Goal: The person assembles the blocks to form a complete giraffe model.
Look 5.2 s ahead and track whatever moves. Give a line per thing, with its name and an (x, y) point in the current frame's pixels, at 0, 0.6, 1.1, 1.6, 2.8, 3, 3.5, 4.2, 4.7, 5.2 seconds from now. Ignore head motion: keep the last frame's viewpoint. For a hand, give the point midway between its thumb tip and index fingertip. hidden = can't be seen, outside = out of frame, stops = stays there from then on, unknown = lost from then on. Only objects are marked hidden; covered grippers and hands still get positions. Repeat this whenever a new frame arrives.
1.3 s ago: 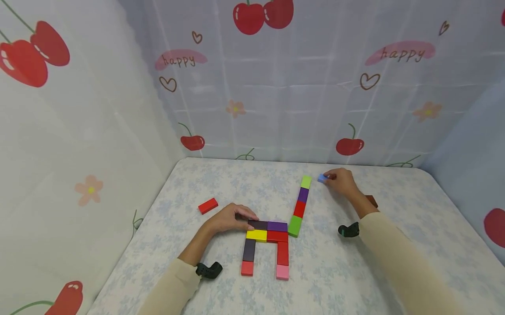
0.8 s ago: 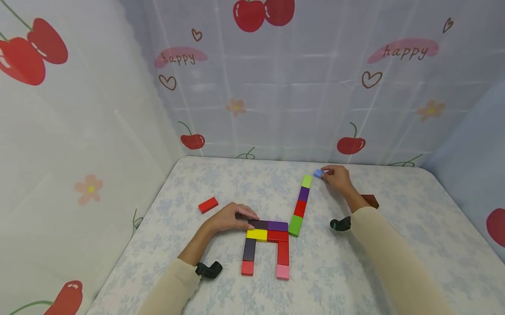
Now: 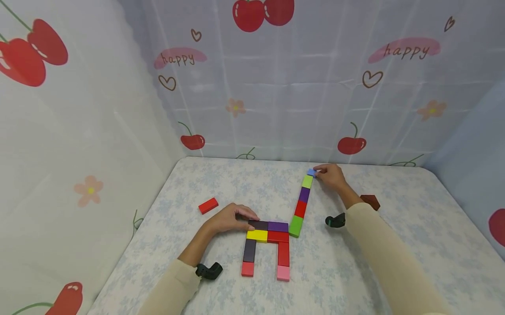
brown angular block: (371, 201) (371, 201) (371, 201) hidden (369, 200) (369, 200) (357, 193) (335, 190) (325, 181) (323, 175)
right hand: (317, 172) (316, 171) (317, 171) (337, 177) (375, 202) (373, 201) (361, 194) (341, 192) (330, 183) (328, 175)

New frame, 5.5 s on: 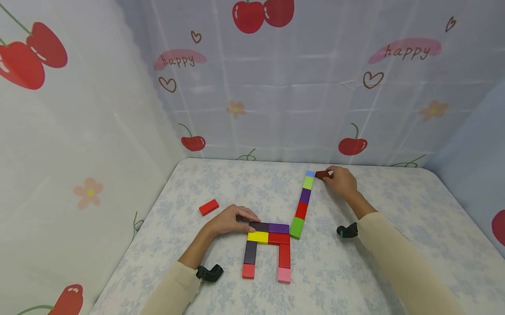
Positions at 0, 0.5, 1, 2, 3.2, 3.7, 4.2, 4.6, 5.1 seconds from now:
red rectangular block: (209, 207) (209, 207) (209, 207) (209, 207) (209, 207) (209, 207) (209, 207) (209, 207) (217, 214)
left hand: (258, 226) (259, 226) (259, 226) (259, 227) (258, 227) (258, 225) (232, 201) (212, 202) (220, 214)
right hand: (328, 175) (328, 175) (327, 176) (327, 188) (300, 231) stops

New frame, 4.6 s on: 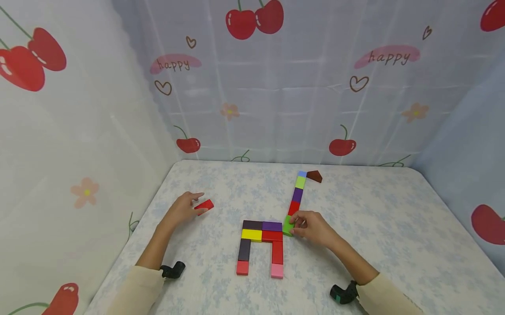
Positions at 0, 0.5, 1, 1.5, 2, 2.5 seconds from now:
red rectangular block: (204, 207) (212, 213) (228, 224) stops
left hand: (207, 202) (215, 213) (231, 225) (235, 228) stops

